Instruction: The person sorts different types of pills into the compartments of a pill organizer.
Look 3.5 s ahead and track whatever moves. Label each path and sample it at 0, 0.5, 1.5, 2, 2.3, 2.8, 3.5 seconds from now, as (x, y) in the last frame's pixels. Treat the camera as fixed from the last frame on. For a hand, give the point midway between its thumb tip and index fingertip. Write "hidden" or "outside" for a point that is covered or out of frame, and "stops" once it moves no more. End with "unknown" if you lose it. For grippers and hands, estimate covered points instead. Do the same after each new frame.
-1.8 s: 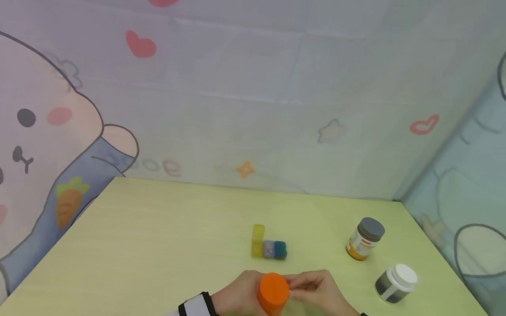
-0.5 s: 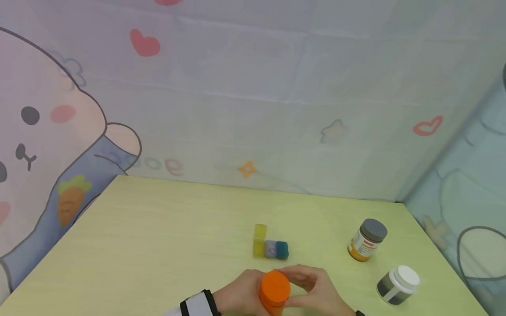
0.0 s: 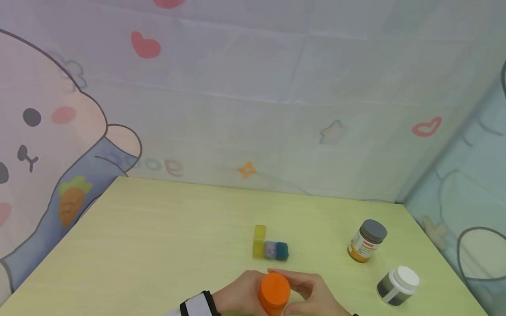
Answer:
orange pill bottle: (274, 309) (267, 305) (273, 297) stops
orange bottle cap: (275, 289) (275, 288) (308, 254) (325, 253) (330, 267) (330, 282) (329, 283)
right hand: (281, 272) (270, 276) (306, 246) (321, 245) (328, 258) (331, 274) (324, 256)

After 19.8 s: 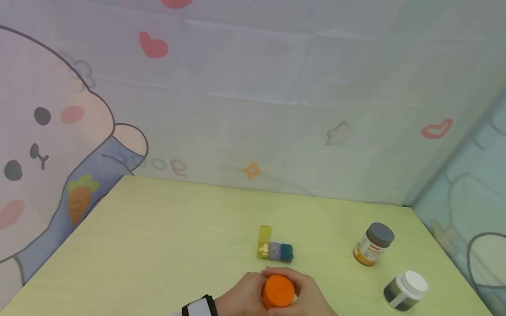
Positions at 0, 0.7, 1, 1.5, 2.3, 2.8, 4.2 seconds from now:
right hand: (272, 275) (271, 273) (275, 275) (281, 275) (283, 267) (292, 231) unknown

